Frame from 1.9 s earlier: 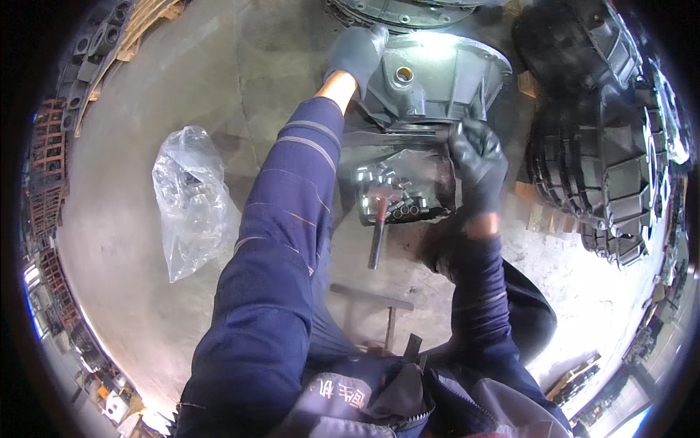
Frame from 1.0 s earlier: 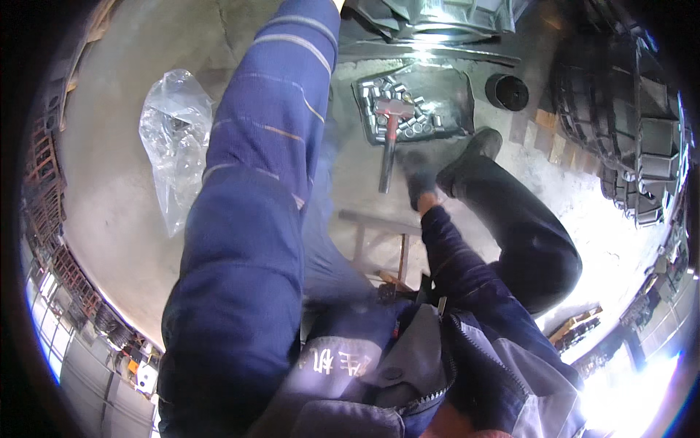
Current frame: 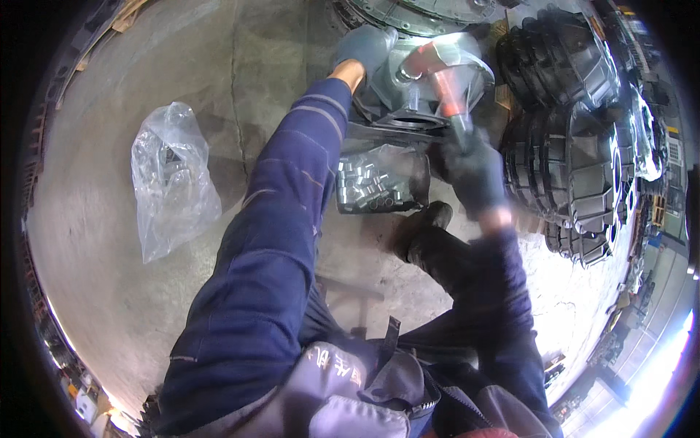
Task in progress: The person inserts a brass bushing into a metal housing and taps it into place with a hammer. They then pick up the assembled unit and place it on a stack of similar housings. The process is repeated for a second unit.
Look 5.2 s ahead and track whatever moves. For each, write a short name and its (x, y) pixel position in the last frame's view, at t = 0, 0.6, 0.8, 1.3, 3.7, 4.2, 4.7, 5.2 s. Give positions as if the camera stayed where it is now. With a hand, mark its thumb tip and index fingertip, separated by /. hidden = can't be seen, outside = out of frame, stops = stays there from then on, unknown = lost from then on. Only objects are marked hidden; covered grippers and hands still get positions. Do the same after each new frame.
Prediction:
red hammer with black grip: (447, 88) (468, 82) (606, 37) (588, 30) (441, 91) (447, 95) (444, 102) (569, 78)
right hand: (448, 143)/(464, 138) (473, 134)/(486, 131) (564, 98)/(569, 85) (564, 89)/(561, 81) (460, 137)/(475, 128) (464, 125)/(476, 117) (462, 135)/(464, 128) (507, 113)/(506, 111)

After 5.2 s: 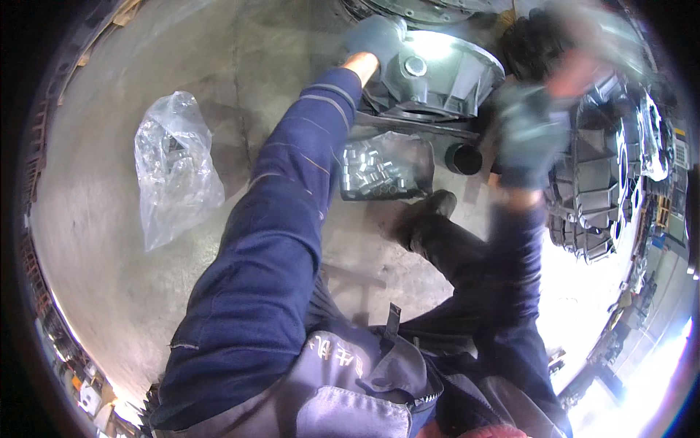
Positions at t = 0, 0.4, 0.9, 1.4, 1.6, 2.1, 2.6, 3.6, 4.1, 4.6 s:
gray metal bell housing: (431, 76) (428, 78) (424, 80) (418, 79) (421, 78) (419, 78) (428, 71) (433, 82) (425, 78) (392, 88)
red hammer with black grip: (574, 68) (416, 163) (390, 179) (385, 195) stops
short steel driver punch: (415, 67) (415, 67) (415, 67) (415, 70) (435, 123) hidden hidden (393, 154) stops
left hand: (402, 19)/(388, 30) (401, 18)/(383, 28) (357, 32)/(357, 33) (351, 40)/(350, 41) (358, 33)/(350, 40) (366, 27)/(349, 38) (466, 16)/(432, 18) (414, 23)/(381, 31) (399, 12)/(373, 25) (388, 9)/(366, 18)
right hand: (512, 101)/(510, 99) (404, 201)/(407, 200) (393, 172)/(409, 165) (413, 66)/(429, 61) (429, 121)/(438, 116) (409, 121)/(409, 116) (449, 110)/(421, 103) (467, 115)/(435, 103) (461, 109)/(426, 102) (427, 165)/(426, 165)

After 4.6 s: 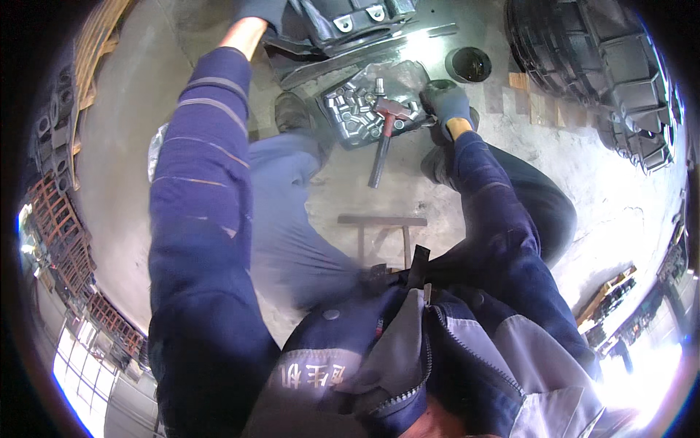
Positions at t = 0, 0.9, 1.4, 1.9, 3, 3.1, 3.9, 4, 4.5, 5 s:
gray metal bell housing: (341, 22) outside (322, 3) (322, 3) (322, 3) (322, 3) (322, 3) (322, 3) (322, 3) (360, 5)
brass bushing: hidden hidden (455, 25) (444, 6) (450, 18) (451, 20) (457, 21) (457, 21) (454, 21) (487, 40)
left hand: outside outside (433, 14)/(445, 6) (419, 0)/outside (422, 11)/outside (422, 11)/outside (427, 24)/outside (425, 23)/outside (435, 19)/outside outside
right hand: (424, 84)/(425, 84) (425, 58)/(433, 56) (457, 49)/(465, 11) (440, 33)/outside (452, 39)/outside (452, 39)/outside (464, 31)/outside (462, 32)/outside (464, 39)/outside (489, 50)/(493, 29)

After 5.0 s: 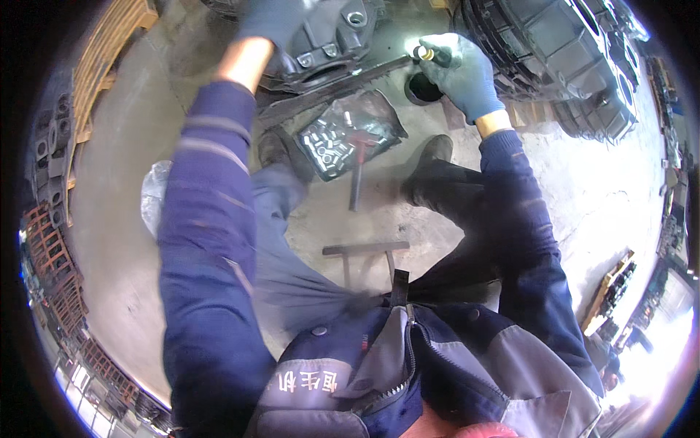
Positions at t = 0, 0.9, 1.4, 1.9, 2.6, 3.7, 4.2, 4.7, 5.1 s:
gray metal bell housing: (319, 42) hidden hidden (309, 65) (314, 38) (312, 41) (313, 40) stops
brass bushing: (423, 53) (422, 87) (420, 90) (430, 81) (368, 7) (360, 13) stops
right hand: (427, 61)/(427, 42) (424, 92)/(429, 87) (423, 91)/(425, 91) (427, 83)/(431, 79) (374, 15)/(376, 2) (365, 15)/(368, 7) (365, 17)/(367, 6) (385, 61)/(395, 54) (362, 169)/(373, 170)

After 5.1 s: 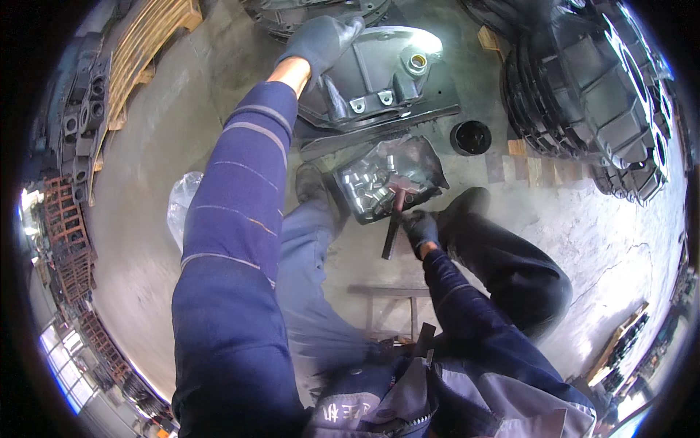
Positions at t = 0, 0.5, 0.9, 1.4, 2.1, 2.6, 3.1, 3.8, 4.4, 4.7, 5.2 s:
gray metal bell housing: (370, 77) (370, 77) (370, 77) (369, 77) (369, 76) (365, 99) (361, 96) (370, 78) (372, 79) (366, 106) (370, 78)
red hammer with black grip: (398, 205) (408, 205) (494, 103) (461, 61) (489, 14) (410, 186) (376, 204) (376, 204) (376, 204) (376, 204) (386, 197)
short steel driver punch: (390, 163) (390, 163) (390, 163) (390, 163) (390, 163) (392, 165) (394, 168) (446, 124) (410, 59) (413, 61) (418, 66)
left hand: (362, 21)/(339, 36) (361, 21)/(339, 37) (366, 22)/(347, 32) (365, 17)/(343, 29) (364, 21)/(348, 30) (358, 13)/(341, 25) (354, 15)/(334, 34) (363, 24)/(343, 40) (364, 16)/(347, 28) (363, 13)/(350, 21) (361, 23)/(340, 36)
right hand: (399, 214)/(409, 215) (405, 214)/(401, 223) (480, 168)/(485, 157) (484, 118)/(494, 101) (491, 88)/(502, 78) (409, 218)/(411, 223) (400, 173)/(408, 174) (446, 133)/(438, 133) (411, 52)/(427, 48) (421, 155)/(432, 151) (378, 210)/(374, 217)

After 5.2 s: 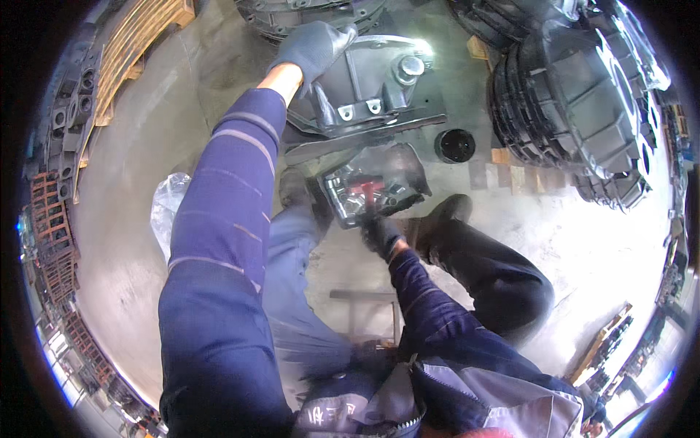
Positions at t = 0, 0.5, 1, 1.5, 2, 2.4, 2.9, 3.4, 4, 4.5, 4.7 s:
red hammer with black grip: (370, 203) hidden hidden hidden outside (456, 50) (451, 68) (447, 75) (458, 67) (460, 92) (461, 122)
left hand: (353, 29)/(331, 41) (356, 30)/(339, 37) (356, 30)/(345, 35) (357, 31)/(341, 36) (357, 32)/(345, 37) (362, 33)/(347, 38) (364, 35)/(348, 37) (358, 30)/(341, 34) (365, 31)/(348, 39) stops
right hand: (362, 215)/(357, 223) (600, 82)/(582, 66) (583, 40)/(577, 33) (565, 38)/(569, 23) (555, 50)/(566, 55) (495, 103)/(508, 97) (491, 115)/(500, 111) (483, 116)/(492, 109) (492, 114)/(506, 104) (470, 143)/(482, 138) (453, 175)/(467, 170)

